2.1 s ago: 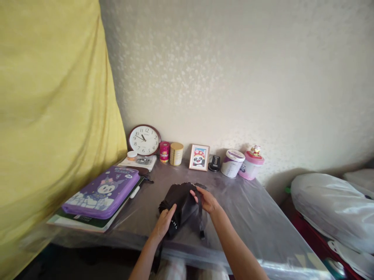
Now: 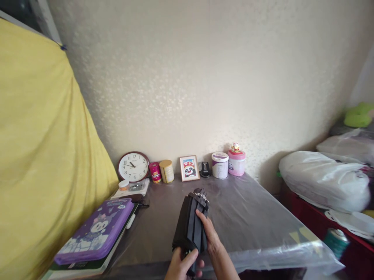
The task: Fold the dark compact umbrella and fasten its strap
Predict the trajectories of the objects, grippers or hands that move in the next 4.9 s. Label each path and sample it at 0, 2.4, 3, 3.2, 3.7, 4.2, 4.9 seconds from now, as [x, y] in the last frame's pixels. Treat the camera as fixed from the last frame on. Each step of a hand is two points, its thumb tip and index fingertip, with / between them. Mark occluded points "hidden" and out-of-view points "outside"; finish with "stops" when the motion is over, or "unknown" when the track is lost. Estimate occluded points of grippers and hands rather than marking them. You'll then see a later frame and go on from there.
dark compact umbrella: [192, 226] [191, 240] [191, 242] [188, 243] [185, 248] [184, 244] [179, 246]
right hand: [197, 210]/[193, 214] [191, 218]/[188, 219] [187, 218]/[187, 221] [186, 220]/[184, 222] [185, 218]/[185, 219] [193, 214]/[187, 212] [199, 222]/[199, 228]

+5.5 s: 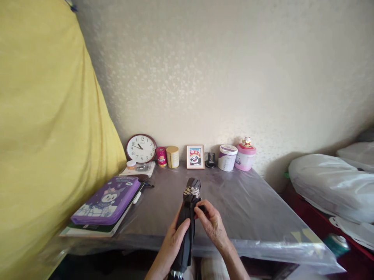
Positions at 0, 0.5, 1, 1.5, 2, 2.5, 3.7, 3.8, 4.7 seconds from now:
dark compact umbrella: [186, 226] [183, 229] [183, 231] [185, 227] [187, 227] [192, 228] [194, 231] [194, 232] [196, 228]
left hand: [189, 219]/[187, 207] [191, 229]/[186, 208] [188, 228]/[184, 208] [188, 233]/[182, 209] [188, 238]/[183, 211] [196, 237]/[188, 212] [196, 258]/[189, 237] [193, 262]/[183, 236] [188, 267]/[183, 234]
right hand: [196, 210]/[195, 212] [198, 213]/[197, 212] [201, 216]/[198, 218] [193, 214]/[188, 213] [192, 214]/[194, 217] [195, 210]/[195, 208] [200, 213]/[199, 209] [201, 211]/[200, 209] [204, 216]/[200, 211]

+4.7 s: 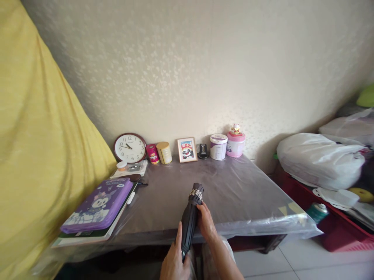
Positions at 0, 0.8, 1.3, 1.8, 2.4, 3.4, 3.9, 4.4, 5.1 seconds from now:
dark compact umbrella: [191, 218] [190, 218] [185, 216] [193, 213] [194, 210] [196, 194] [190, 205] [198, 183] [206, 191]
left hand: [185, 254]/[179, 225] [183, 255]/[178, 225] [179, 252]/[173, 222] [185, 247]/[180, 221] [182, 229]/[179, 229] [176, 198]/[176, 194] [165, 198]/[173, 191] [177, 190]/[177, 199] [190, 209]/[187, 218]
right hand: [197, 205]/[194, 201] [199, 206]/[195, 201] [195, 204]/[191, 200] [206, 189]/[197, 190] [212, 188]/[205, 188] [227, 201]/[224, 200] [227, 201]/[224, 201] [228, 201]/[225, 201] [232, 187]/[232, 179]

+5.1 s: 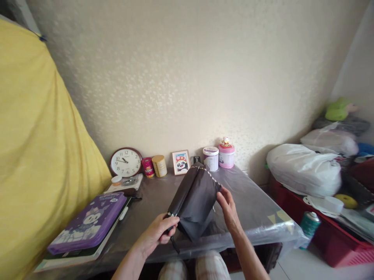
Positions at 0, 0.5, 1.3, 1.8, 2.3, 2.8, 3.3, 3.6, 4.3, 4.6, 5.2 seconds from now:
dark compact umbrella: [195, 200] [209, 209] [191, 214] [190, 219] [186, 218] [186, 217] [186, 216] [185, 217] [182, 214] [180, 214] [177, 214]
left hand: [179, 217]/[176, 226] [180, 228]/[183, 242] [172, 229]/[173, 239] [172, 233]/[165, 237] [163, 232]/[163, 222] [169, 236]/[166, 214] [169, 216]/[171, 213] [167, 216]/[169, 215] [165, 217]/[168, 216] [164, 214]/[166, 218] [164, 214]/[164, 219]

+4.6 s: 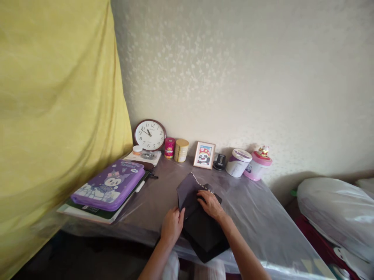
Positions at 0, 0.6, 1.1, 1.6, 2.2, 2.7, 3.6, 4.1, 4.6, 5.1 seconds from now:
right hand: [200, 199]/[196, 195] [225, 237]/[219, 224] [222, 242]/[214, 236] [223, 224]/[217, 223] [209, 197]/[203, 195] [195, 183]/[194, 185] [195, 194]/[193, 195] [217, 240]/[213, 232] [216, 249]/[206, 240] [223, 241]/[215, 235]

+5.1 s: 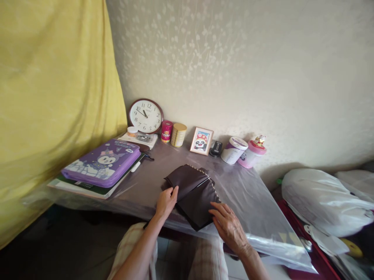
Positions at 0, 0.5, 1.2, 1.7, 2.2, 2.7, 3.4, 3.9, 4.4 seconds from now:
left hand: [177, 186]/[176, 197] [177, 187]/[176, 197] [173, 185]/[178, 190] [177, 186]/[176, 195] [177, 186]/[176, 196] [177, 186]/[175, 198] [177, 186]/[175, 198] [177, 186]/[176, 196] [173, 185]/[177, 186]
right hand: [215, 216]/[208, 212] [219, 209]/[213, 207] [191, 168]/[187, 168] [184, 173]/[180, 171] [204, 187]/[200, 185] [205, 233]/[200, 220] [213, 218]/[205, 214] [212, 195]/[207, 192] [191, 172]/[187, 171]

